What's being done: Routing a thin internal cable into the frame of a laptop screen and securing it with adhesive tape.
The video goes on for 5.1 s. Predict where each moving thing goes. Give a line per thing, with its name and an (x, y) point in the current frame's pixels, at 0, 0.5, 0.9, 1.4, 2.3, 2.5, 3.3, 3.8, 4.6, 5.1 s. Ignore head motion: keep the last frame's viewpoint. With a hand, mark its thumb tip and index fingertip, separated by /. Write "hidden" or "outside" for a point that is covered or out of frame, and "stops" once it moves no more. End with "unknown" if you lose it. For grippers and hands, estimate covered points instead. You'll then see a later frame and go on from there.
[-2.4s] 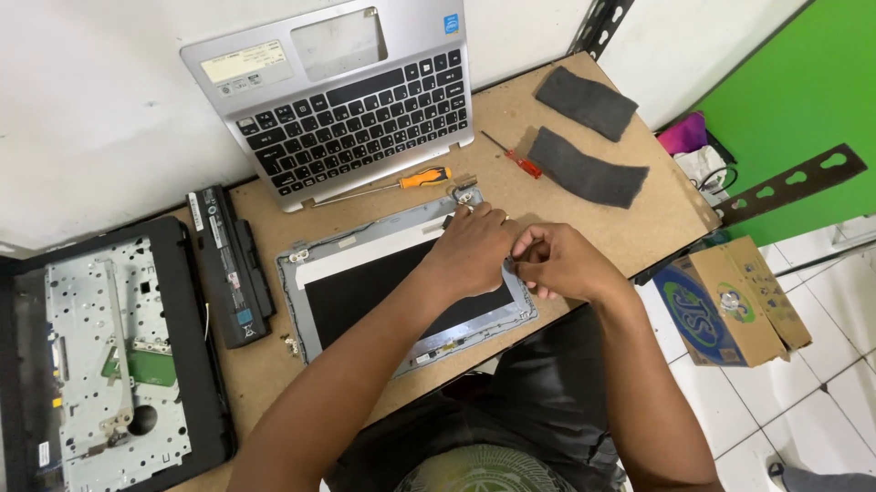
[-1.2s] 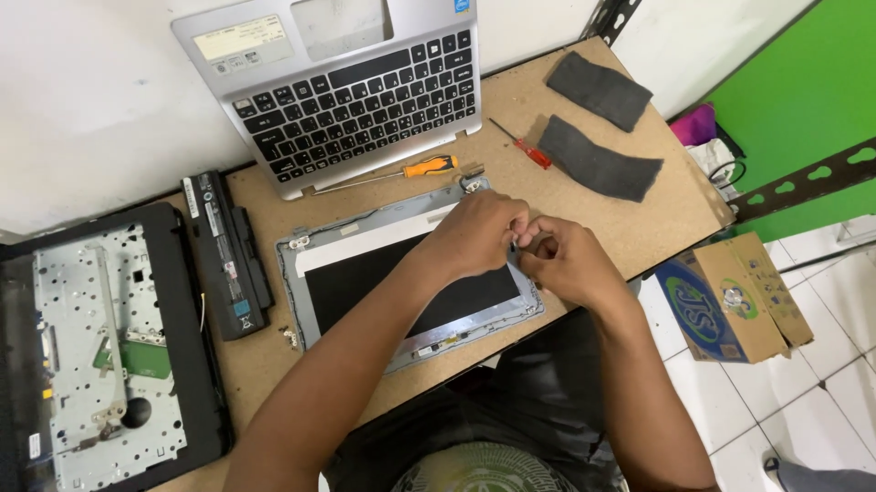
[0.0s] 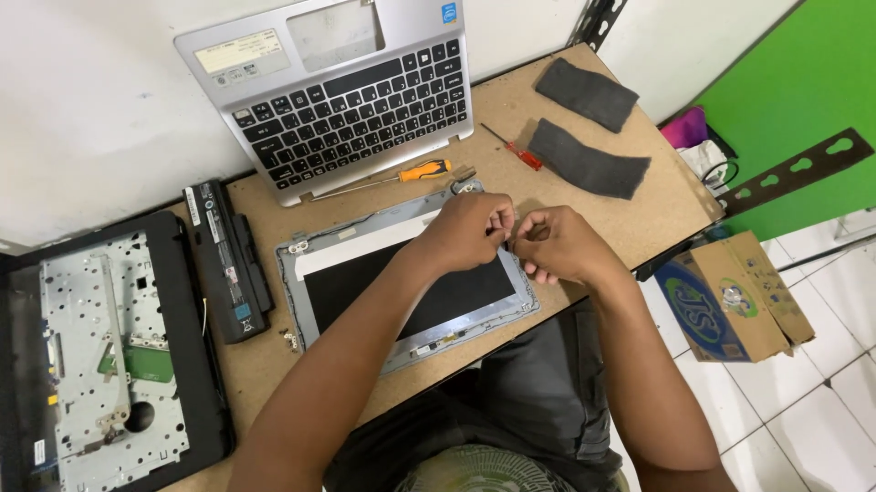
thin black display cable with connectors: (508, 239) (511, 241) (507, 236) (506, 234) (504, 236) (509, 240) (471, 182) (470, 179) (483, 179) (483, 177)
left hand: (503, 234)/(505, 232) (504, 234)/(505, 235) (498, 240)/(506, 237) (490, 239)/(503, 237) (490, 205)/(497, 212) (494, 223)/(497, 221) (499, 217)/(483, 236) (493, 216)/(487, 235) (497, 225)/(489, 244) (494, 223)/(489, 242)

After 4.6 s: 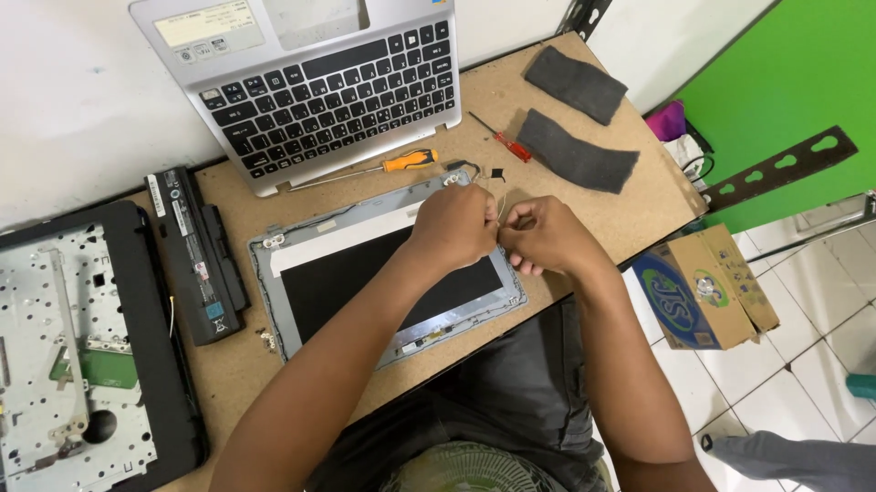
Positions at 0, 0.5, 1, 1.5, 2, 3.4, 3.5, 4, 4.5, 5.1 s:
thin black display cable with connectors: (474, 171) (473, 169) (478, 165) (483, 166) (486, 166) (479, 152) (478, 148) (473, 161) (463, 152) (471, 156)
left hand: (488, 219)/(479, 239) (484, 217)/(479, 237) (485, 220)/(482, 237) (485, 222)/(487, 232) (487, 218)/(486, 231) (477, 186)/(468, 193) (476, 180)/(466, 196) (482, 169)/(487, 161) (469, 157)/(474, 146) (473, 163)/(474, 159)

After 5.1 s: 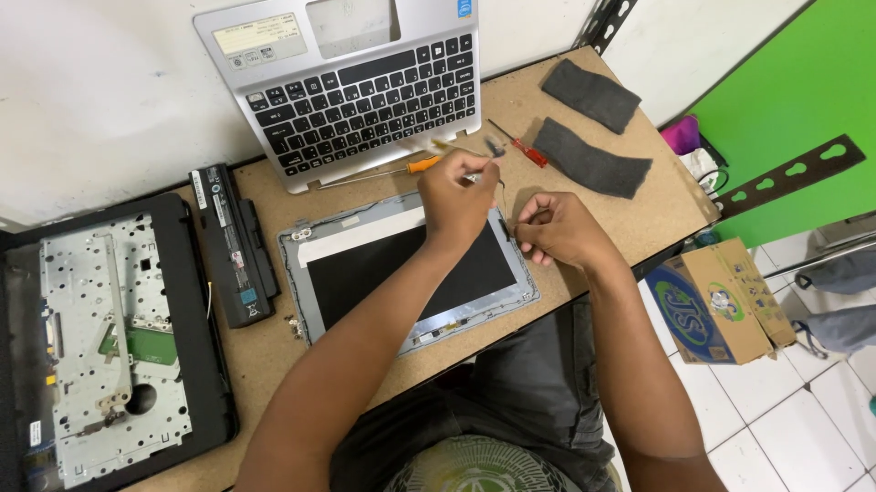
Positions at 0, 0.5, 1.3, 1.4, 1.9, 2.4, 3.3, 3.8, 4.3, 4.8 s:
left hand: (491, 165)/(492, 161) (482, 172)/(480, 182) (485, 174)/(486, 189) (487, 173)/(489, 187) (484, 166)/(486, 182) (484, 166)/(486, 185) (485, 167)/(484, 185) (480, 164)/(479, 188) (472, 164)/(472, 185) (481, 164)/(476, 186)

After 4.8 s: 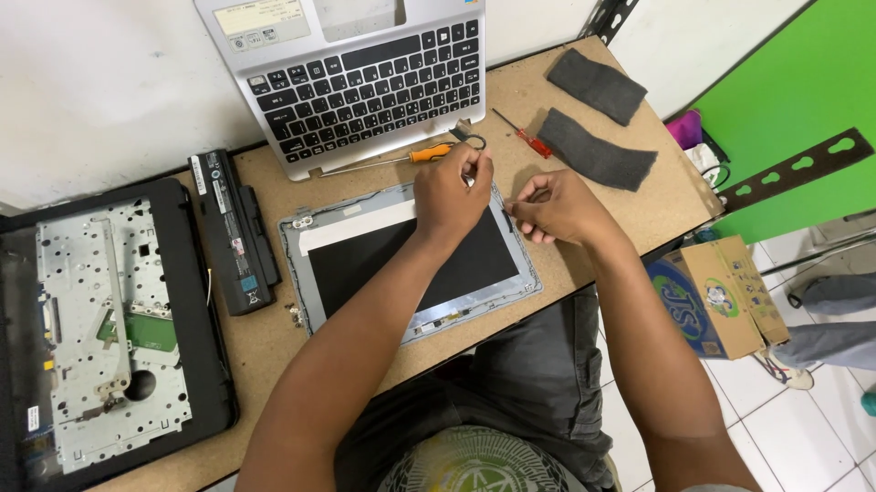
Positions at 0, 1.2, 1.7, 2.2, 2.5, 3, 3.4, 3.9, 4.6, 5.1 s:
thin black display cable with connectors: (482, 146) (499, 153) (502, 156) (508, 159) (509, 159) (512, 162) stops
left hand: (485, 152)/(480, 175) (498, 159)/(494, 170) (500, 163)/(496, 174) (499, 166)/(496, 171) stops
right hand: (510, 215)/(516, 213) (507, 209)/(506, 202) (506, 204)/(508, 204) (501, 197)/(508, 200) stops

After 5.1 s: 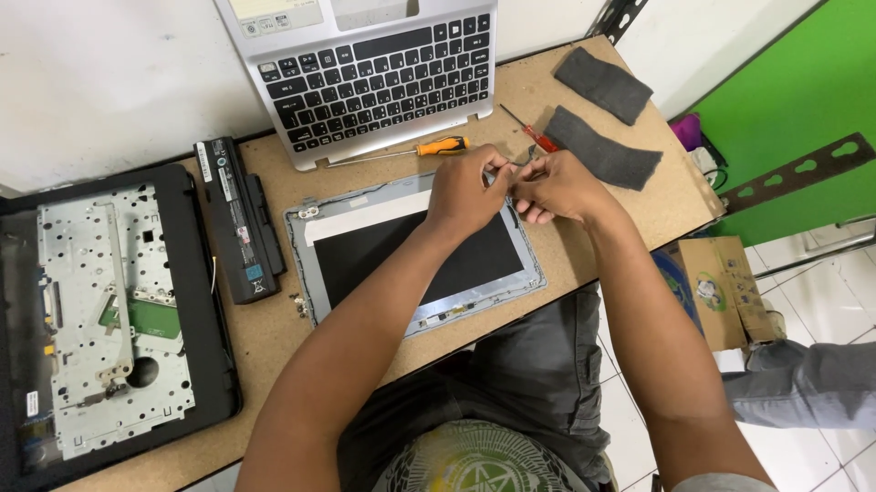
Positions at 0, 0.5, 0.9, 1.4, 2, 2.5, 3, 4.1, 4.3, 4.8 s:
left hand: (510, 168)/(507, 171) (506, 166)/(504, 170) (505, 166)/(505, 169) (506, 166)/(505, 168) (504, 167)/(505, 170) (503, 167)/(505, 170) (499, 162)/(499, 168) stops

